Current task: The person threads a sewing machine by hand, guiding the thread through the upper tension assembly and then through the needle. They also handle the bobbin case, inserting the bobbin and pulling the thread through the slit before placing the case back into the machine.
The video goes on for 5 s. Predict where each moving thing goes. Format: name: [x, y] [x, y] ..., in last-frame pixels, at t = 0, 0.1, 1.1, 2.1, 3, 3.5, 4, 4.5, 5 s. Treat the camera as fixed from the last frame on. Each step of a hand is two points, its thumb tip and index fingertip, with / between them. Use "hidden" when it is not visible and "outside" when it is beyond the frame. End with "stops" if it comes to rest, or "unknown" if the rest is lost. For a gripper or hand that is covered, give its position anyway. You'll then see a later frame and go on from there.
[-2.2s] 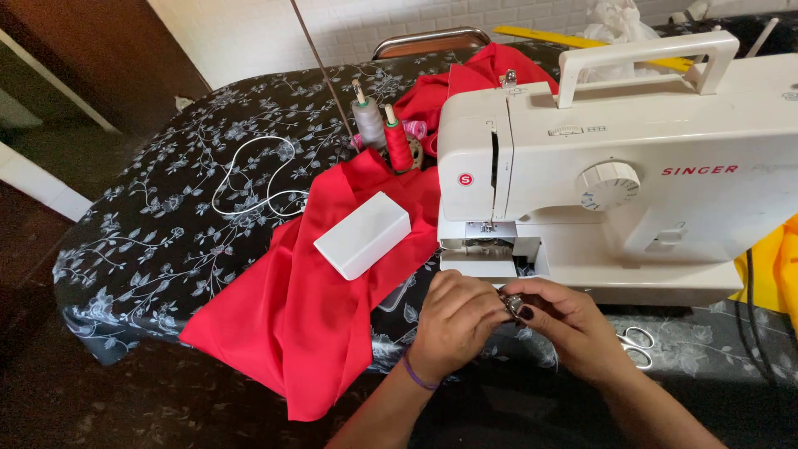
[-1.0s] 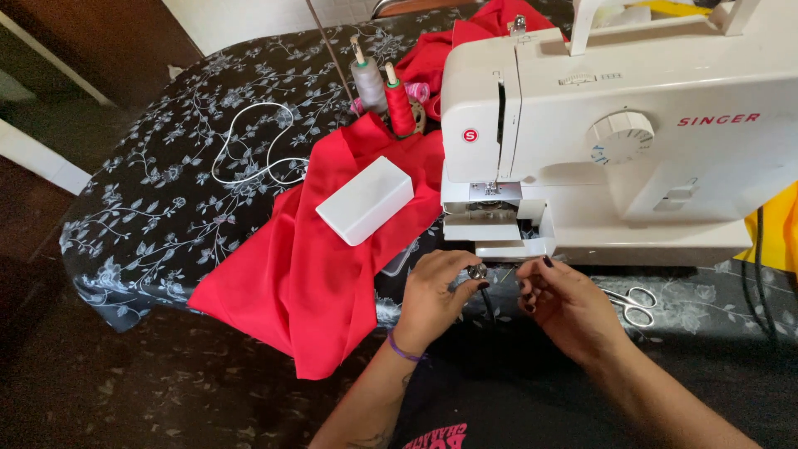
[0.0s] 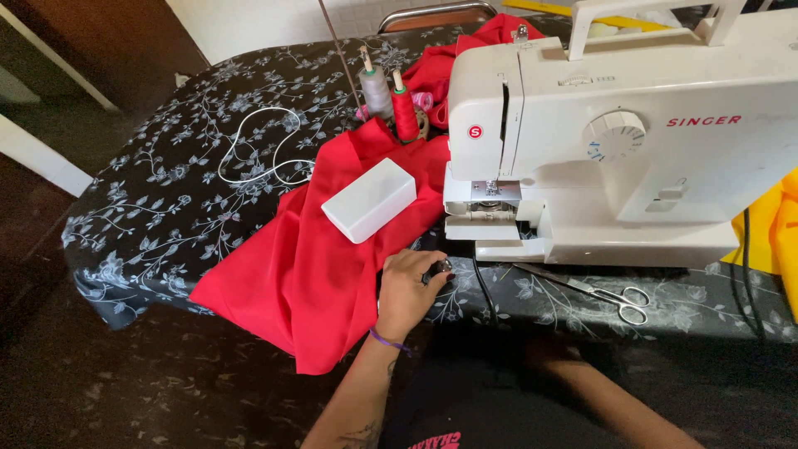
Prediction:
small metal bobbin: hidden hidden [506, 324] [528, 270] [577, 299] [575, 314] [556, 369] [566, 401] outside
thin red sewing thread: hidden hidden hidden hidden [546, 34] [561, 325] [548, 396] [549, 434] [577, 429]
left hand: [449, 272]/[443, 257] [454, 277]/[450, 262] [456, 280]/[453, 258] [465, 169]/[467, 145] [534, 38]/[526, 65] [566, 340]/[591, 324] [538, 425]/[552, 419] outside outside/[590, 443]
right hand: [549, 351]/[550, 357] [545, 339]/[544, 342] [511, 334]/[507, 317] [529, 288]/[531, 273] [583, 318]/[580, 297] [585, 335]/[592, 314] [574, 384]/[563, 362] [581, 402]/[556, 383] [598, 422]/[607, 403]

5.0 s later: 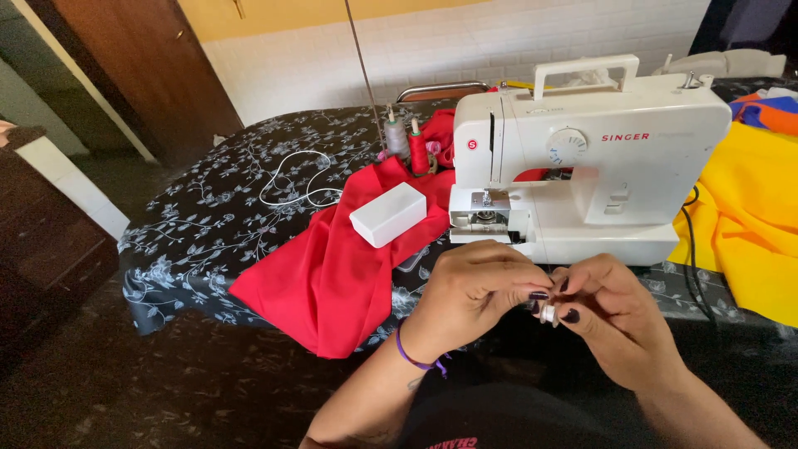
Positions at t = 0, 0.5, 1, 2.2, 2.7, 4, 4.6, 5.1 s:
small metal bobbin: [549, 313] [567, 298] [552, 293] [535, 308] [526, 298] [518, 270] hidden hidden
thin red sewing thread: [545, 297] [558, 292] [549, 300] [530, 306] [520, 289] [523, 274] [516, 273] [563, 232]
left hand: [538, 288]/[548, 284] [553, 301]/[558, 293] [542, 307]/[550, 300] [527, 300]/[527, 306] [516, 288]/[522, 288] [510, 268]/[514, 268] [510, 243]/[516, 257] [554, 238]/[557, 232]
right hand: [563, 309]/[568, 296] [579, 304]/[564, 282] [559, 296]/[544, 281] [542, 309]/[529, 305] [539, 302]/[530, 287] [535, 276]/[538, 288] [523, 288]/[520, 296] [571, 256]/[570, 237]

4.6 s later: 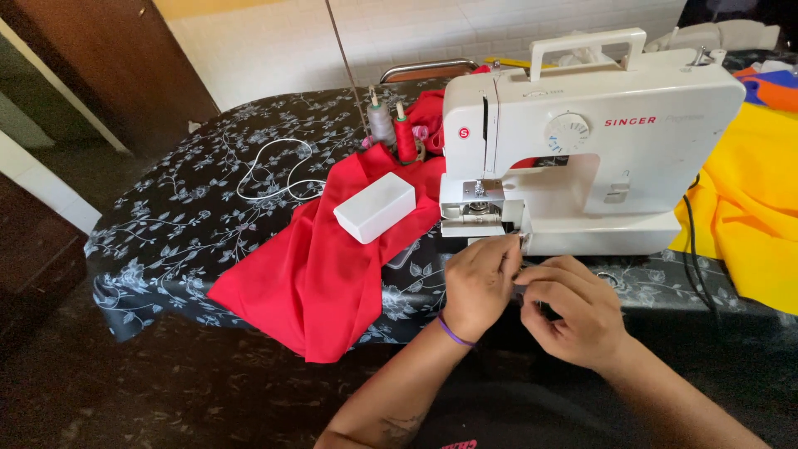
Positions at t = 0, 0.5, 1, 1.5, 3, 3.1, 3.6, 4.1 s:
small metal bobbin: hidden hidden [633, 217] [674, 184] [691, 46] [690, 47] hidden hidden
thin red sewing thread: [516, 274] [568, 230] [624, 209] [650, 179] [686, 41] [687, 41] [684, 46] [692, 43]
left hand: [509, 241]/[516, 256] [561, 239]/[564, 232] [615, 212]/[619, 212] [629, 177]/[627, 184] [677, 42]/[676, 51] stops
right hand: [524, 291]/[521, 300] [576, 254]/[574, 233] [641, 225]/[638, 205] [676, 198]/[689, 184] [698, 53]/[701, 40] [693, 57]/[697, 46] [697, 58]/[686, 47] [703, 54]/[697, 25]

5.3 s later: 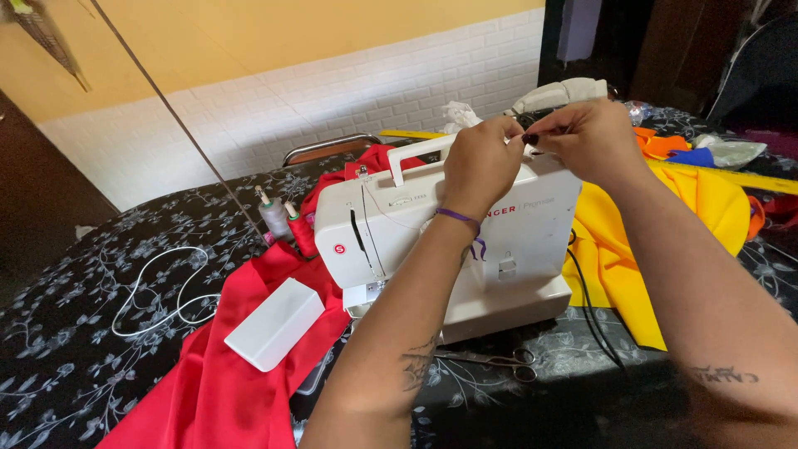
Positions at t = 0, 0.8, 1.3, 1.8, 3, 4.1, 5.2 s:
thin red sewing thread: [522, 136] [515, 142] [525, 153] [522, 155] [516, 160] [509, 137] [486, 146]
left hand: [515, 141]/[519, 138] [516, 155]/[518, 156] [505, 152]/[508, 154] [498, 161]/[499, 159] [500, 157]/[503, 170] [481, 139]/[488, 138] [445, 147]/[441, 146]
right hand: [543, 138]/[534, 126] [526, 137]/[513, 129] [549, 147]/[555, 134] [550, 142]/[565, 133] [533, 146]/[526, 139] [571, 85]/[555, 89] [536, 138]/[531, 132]

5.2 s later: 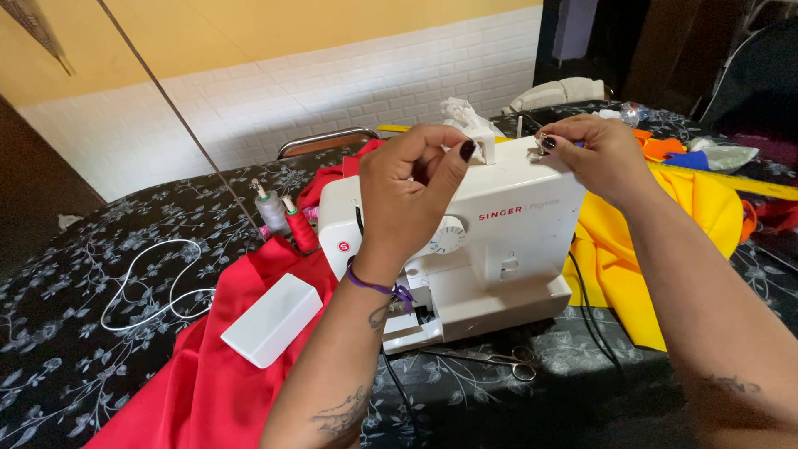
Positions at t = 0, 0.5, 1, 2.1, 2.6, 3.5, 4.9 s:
thin red sewing thread: [503, 145] [520, 155] [530, 164] [526, 168] [522, 170] [526, 167] [513, 160]
left hand: [469, 146]/[464, 145] [504, 155]/[508, 152] [522, 165]/[525, 163] [503, 197]/[506, 211] [508, 188]/[511, 195] [510, 176]/[507, 190] [499, 176]/[510, 174]
right hand: [549, 138]/[544, 131] [543, 144]/[541, 134] [551, 207]/[521, 185] [571, 150]/[565, 144] [529, 130]/[521, 127] [543, 128]/[534, 131] [528, 134]/[521, 143]

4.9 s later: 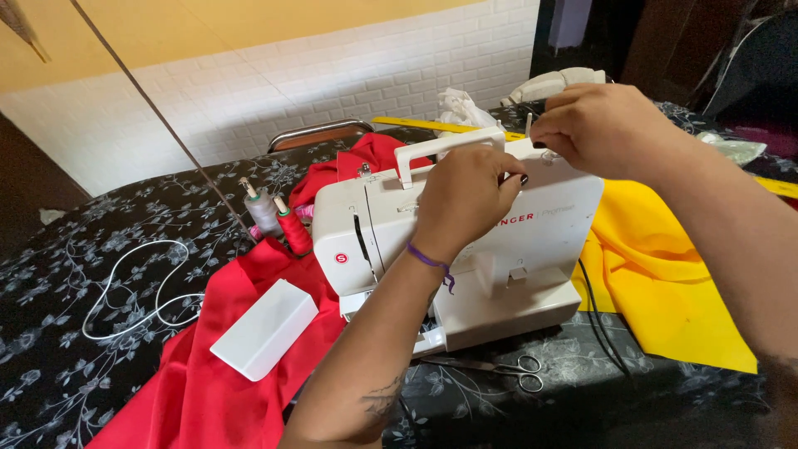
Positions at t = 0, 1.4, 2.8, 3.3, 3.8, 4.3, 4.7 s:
left hand: [515, 178]/[525, 175] [502, 171]/[513, 165] [502, 168]/[514, 167] [501, 170]/[513, 173] [498, 171]/[507, 184] [501, 171]/[515, 171] [501, 169]/[516, 166]
right hand: [544, 131]/[536, 140] [574, 134]/[565, 132] [564, 122]/[558, 114] [551, 143]/[545, 134] [643, 156]/[626, 152] [592, 323]/[586, 321] [566, 339]/[563, 348]

